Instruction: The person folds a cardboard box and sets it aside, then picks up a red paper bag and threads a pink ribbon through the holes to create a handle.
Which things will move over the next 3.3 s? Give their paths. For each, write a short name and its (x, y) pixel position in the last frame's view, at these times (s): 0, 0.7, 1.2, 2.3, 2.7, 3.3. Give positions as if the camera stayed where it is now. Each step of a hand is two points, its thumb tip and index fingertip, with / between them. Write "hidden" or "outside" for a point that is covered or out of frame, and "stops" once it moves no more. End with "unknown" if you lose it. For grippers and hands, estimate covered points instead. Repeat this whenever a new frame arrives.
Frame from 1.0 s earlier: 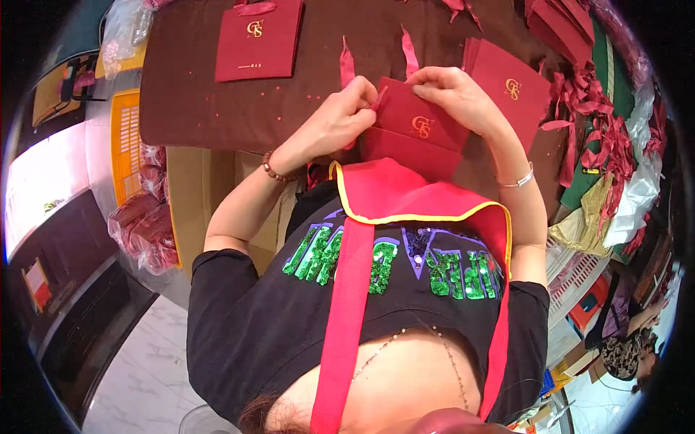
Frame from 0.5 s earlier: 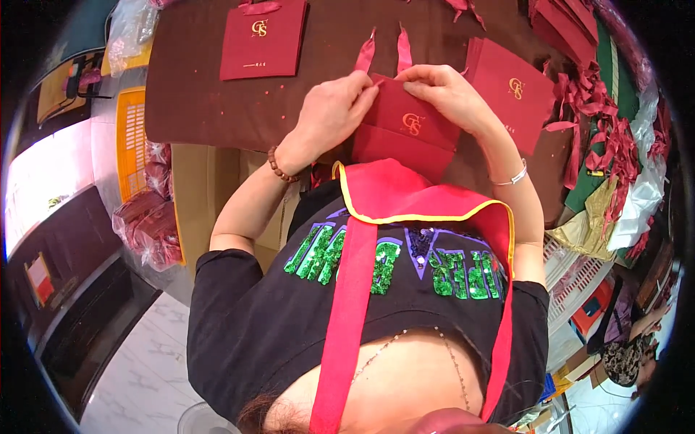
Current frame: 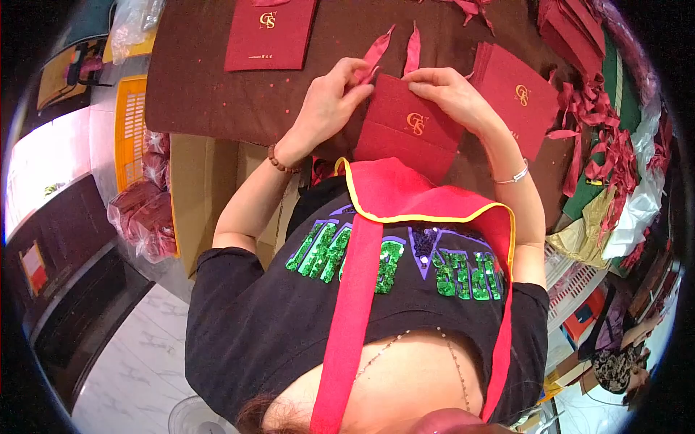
left hand: (366, 85)/(367, 74) (383, 85)/(382, 83) (387, 98)/(388, 86) (391, 95)/(388, 93) (379, 92)/(377, 88) (390, 91)/(387, 88)

